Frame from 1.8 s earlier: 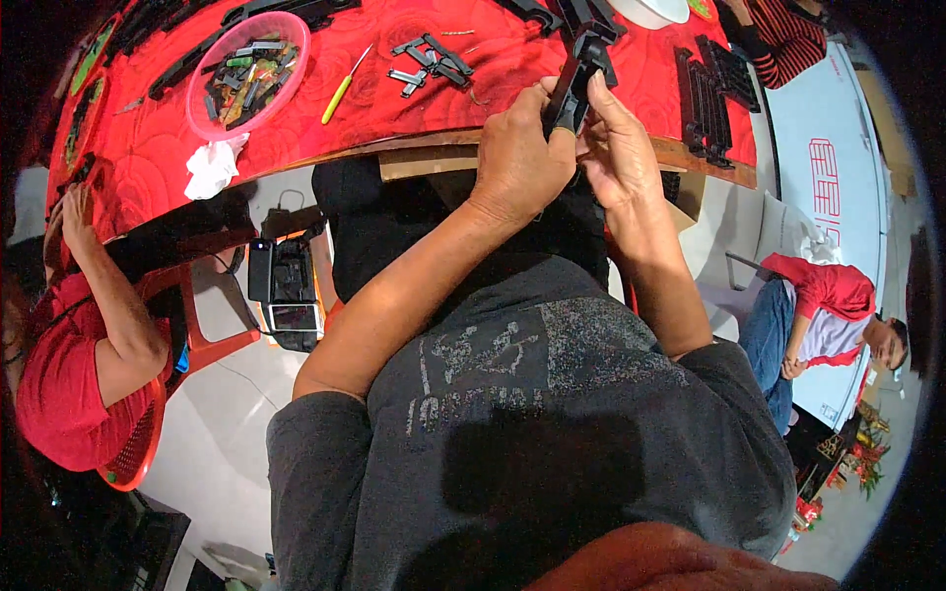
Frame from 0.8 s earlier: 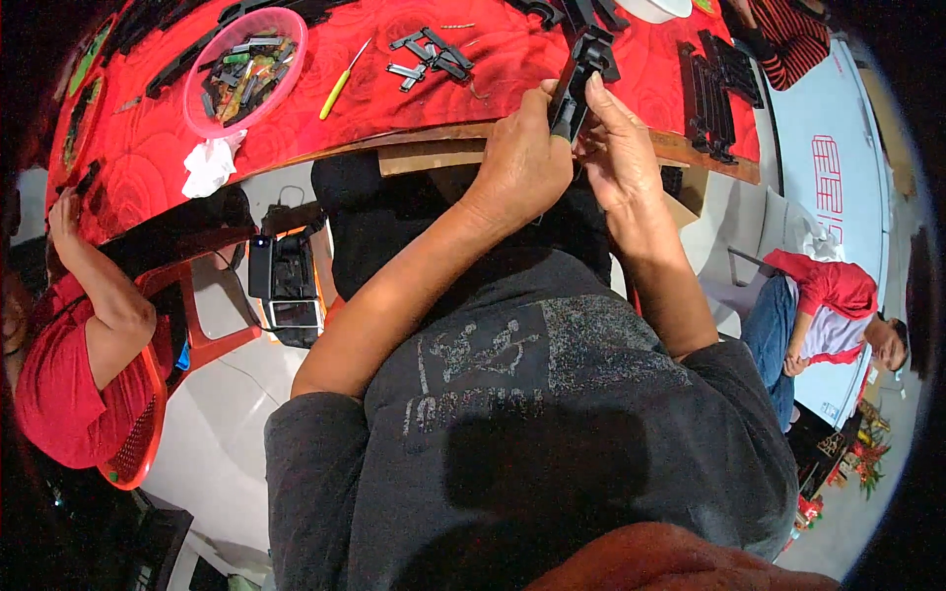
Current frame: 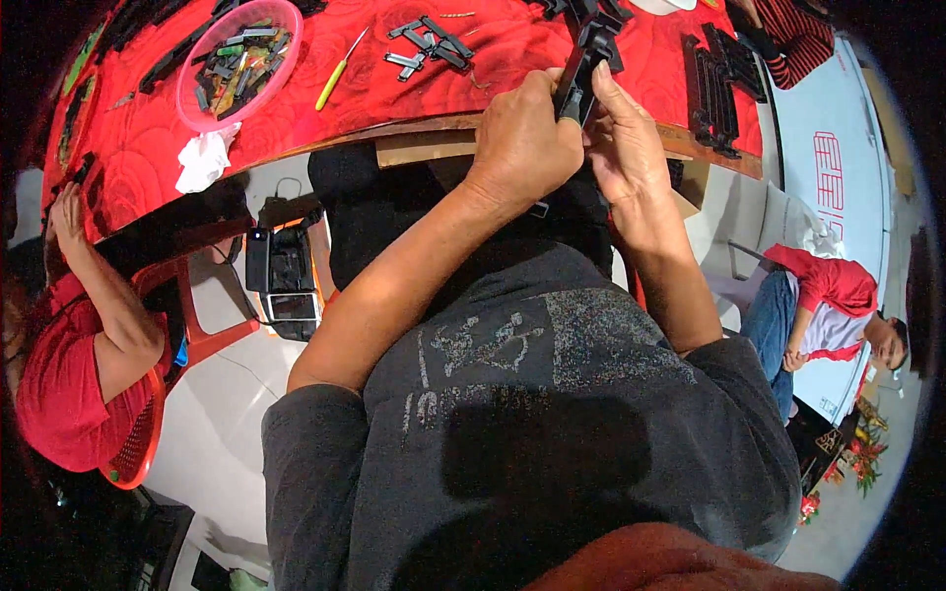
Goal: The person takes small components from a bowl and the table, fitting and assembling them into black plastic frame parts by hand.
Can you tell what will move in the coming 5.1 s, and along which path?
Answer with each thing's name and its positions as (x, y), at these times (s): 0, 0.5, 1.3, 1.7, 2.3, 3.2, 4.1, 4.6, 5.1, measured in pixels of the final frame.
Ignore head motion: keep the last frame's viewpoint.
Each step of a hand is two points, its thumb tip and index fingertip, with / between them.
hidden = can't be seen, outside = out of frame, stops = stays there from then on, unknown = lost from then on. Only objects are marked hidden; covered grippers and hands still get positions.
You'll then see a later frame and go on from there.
long black plastic frame: (579, 77) (569, 76) (574, 112) (580, 118) (582, 125) (585, 143) (578, 146) (588, 154) (588, 157)
left hand: (560, 120)/(553, 87) (552, 114)/(544, 84) (546, 143)/(539, 118) (555, 149)/(549, 122) (551, 151)/(557, 127) (547, 156)/(567, 140) (525, 156)/(560, 139) (537, 167)/(558, 150) (539, 170)/(562, 151)
right hand: (596, 68)/(565, 76) (591, 74)/(563, 76) (606, 115)/(579, 93) (604, 130)/(596, 118) (612, 133)/(595, 116) (619, 142)/(590, 126) (623, 147)/(601, 130) (631, 151)/(603, 136) (631, 158)/(600, 144)

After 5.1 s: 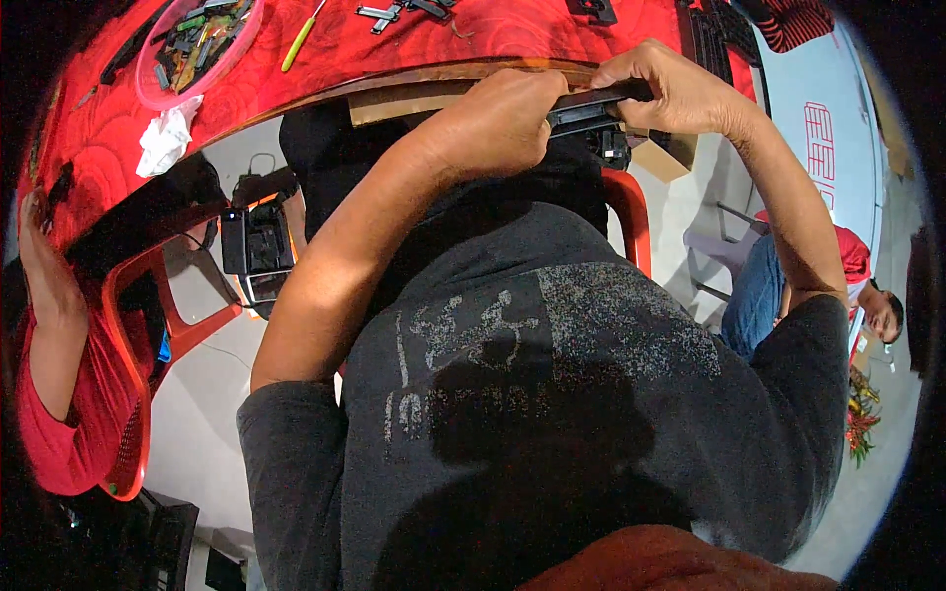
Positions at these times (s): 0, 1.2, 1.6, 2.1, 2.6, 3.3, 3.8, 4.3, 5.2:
long black plastic frame: (582, 108) (585, 109) (585, 107) (595, 110) (595, 112) (589, 101) (583, 98) (578, 98) (604, 59)
left hand: (530, 121)/(554, 102) (537, 123)/(562, 105) (537, 122)/(566, 103) (559, 128)/(561, 112) (561, 130)/(552, 113) (573, 120)/(559, 108) (569, 116)/(556, 104) (554, 114)/(543, 101) (551, 93)/(560, 76)
right hand: (629, 110)/(595, 96) (636, 105)/(605, 86) (637, 106)/(607, 91) (639, 113)/(611, 100) (636, 121)/(605, 111) (630, 110)/(597, 98) (622, 107)/(590, 93) (616, 101)/(588, 94) (701, 28)/outside

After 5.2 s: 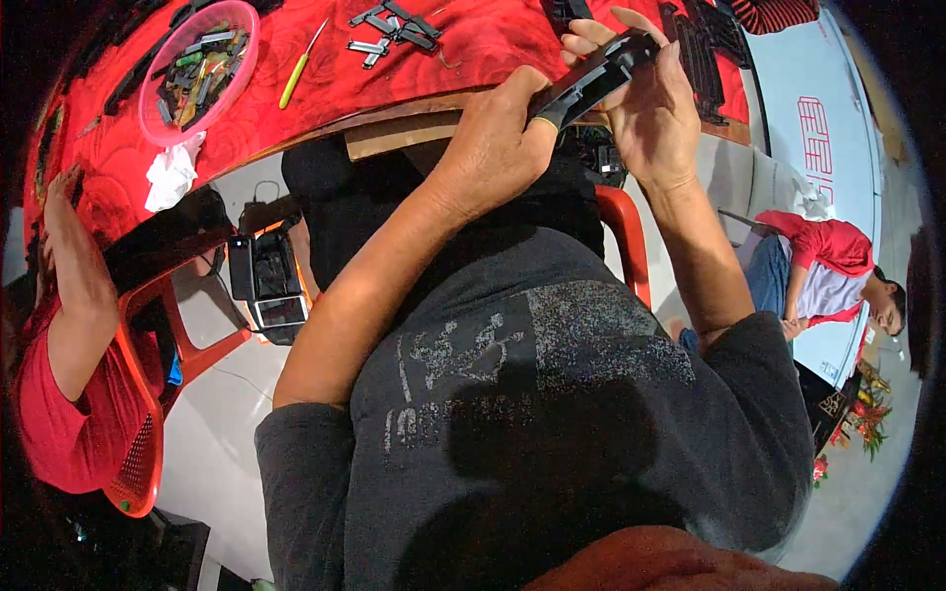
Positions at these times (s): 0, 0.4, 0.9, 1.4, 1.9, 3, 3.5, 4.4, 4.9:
long black plastic frame: (587, 81) (591, 76) (581, 71) (585, 72) (592, 76) (589, 86) (588, 84) (636, 106) (679, 54)
left hand: (539, 119)/(546, 100) (550, 115)/(552, 98) (542, 113)/(544, 96) (543, 131)/(537, 103) (549, 128)/(539, 105) (538, 127)/(552, 79) (537, 138)/(571, 97) (550, 146)/(574, 78) (537, 156)/(546, 124)
right hand: (679, 41)/(618, 10) (676, 31)/(616, 4) (663, 18)/outside (673, 13)/outside (674, 14)/outside (643, 18)/(593, 7) (617, 19)/(566, 14) (668, 29)/(633, 28) outside

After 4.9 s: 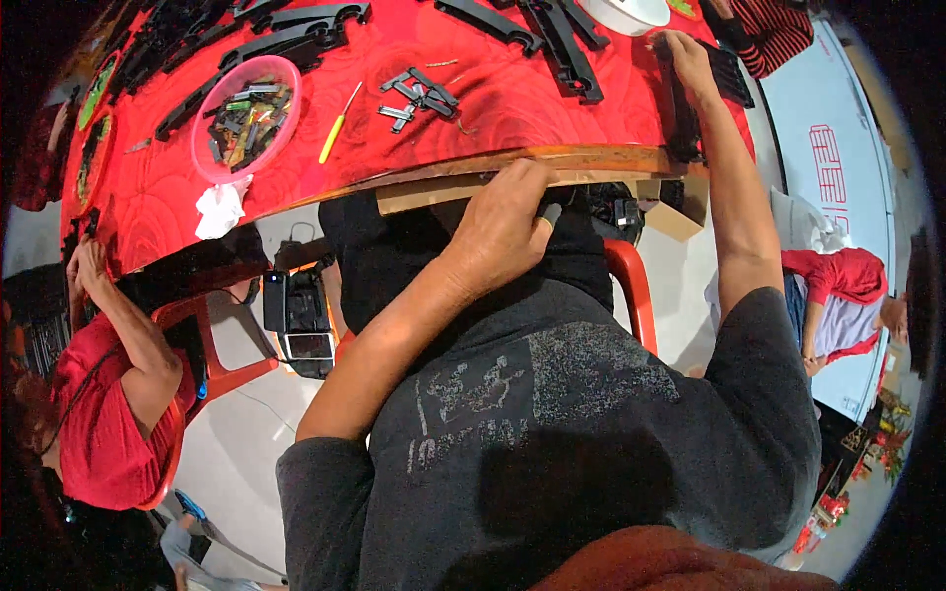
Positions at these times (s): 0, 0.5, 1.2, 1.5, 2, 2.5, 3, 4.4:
long black plastic frame: (568, 52) (568, 52) (551, 42) (565, 35) (529, 93) (503, 111) stops
left hand: (541, 214)/(548, 184) (533, 218)/(548, 189) (535, 219)/(541, 203) (492, 186)/(497, 165) (236, 139)/(240, 122) (259, 116)/(266, 95) (302, 73)/(294, 61) (498, 101)/(497, 91)
right hand: (667, 34)/(658, 33) (655, 91)/(651, 70) (576, 62)/(579, 39) (612, 62)/(603, 40) (587, 119)/(576, 94) (553, 131)/(542, 111) (540, 135)/(535, 112) (523, 134)/(522, 110)

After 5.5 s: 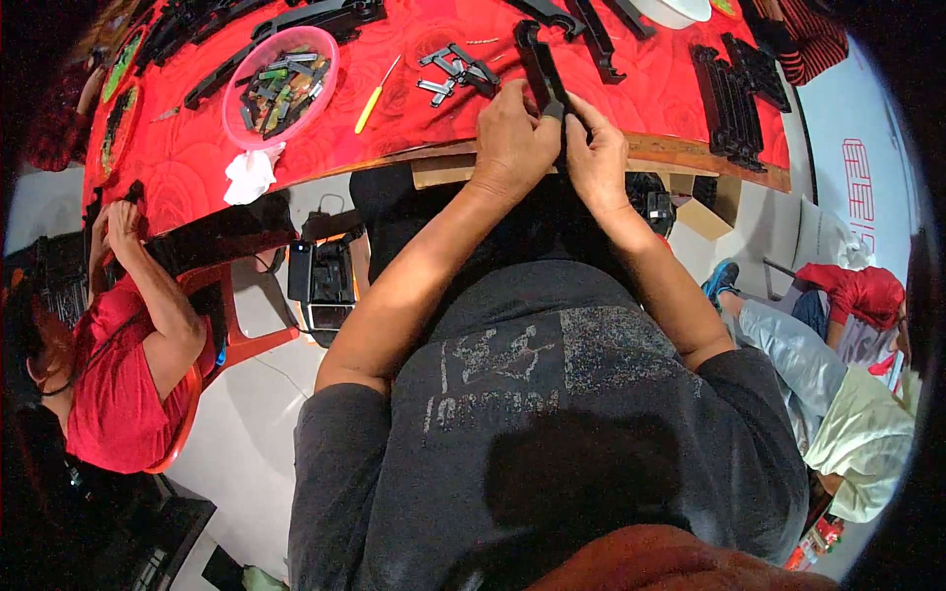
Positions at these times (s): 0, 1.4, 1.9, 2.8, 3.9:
long black plastic frame: (547, 89) (599, 95) (598, 99) stops
left hand: (544, 113)/(525, 83) (573, 126)/(562, 112) (583, 122)/(569, 107) (577, 138)/(571, 113) (581, 138)/(575, 107)
right hand: (570, 119)/(565, 97) (623, 79)/(597, 88) (623, 88)/(606, 106) (620, 89)/(601, 107) (627, 90)/(607, 102)

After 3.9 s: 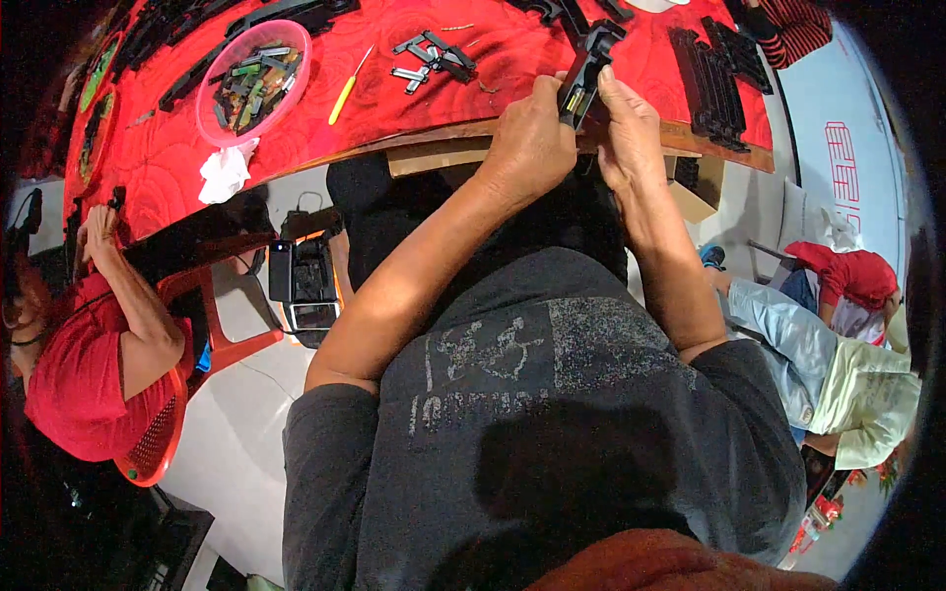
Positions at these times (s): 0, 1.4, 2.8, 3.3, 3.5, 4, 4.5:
long black plastic frame: (579, 84) (560, 88) (542, 96) (550, 90) (550, 88) (555, 92) (550, 98)
small yellow-green and dark insert: (573, 99) hidden (544, 101) (555, 89) (554, 87) (558, 89) (551, 95)
small flat black strip: hidden hidden hidden (458, 72) (482, 64) (519, 76) (524, 70)
left hand: (559, 119)/(552, 89) (548, 119)/(533, 108) (396, 78)/(389, 69) (439, 71)/(443, 60) (458, 72)/(465, 59) (486, 81)/(503, 66) (493, 73)/(510, 61)
right hand: (605, 70)/(584, 83) (577, 84)/(559, 90) (551, 86)/(534, 80) (558, 71)/(548, 63) (558, 68)/(541, 66) (573, 68)/(545, 74) (565, 113)/(548, 81)

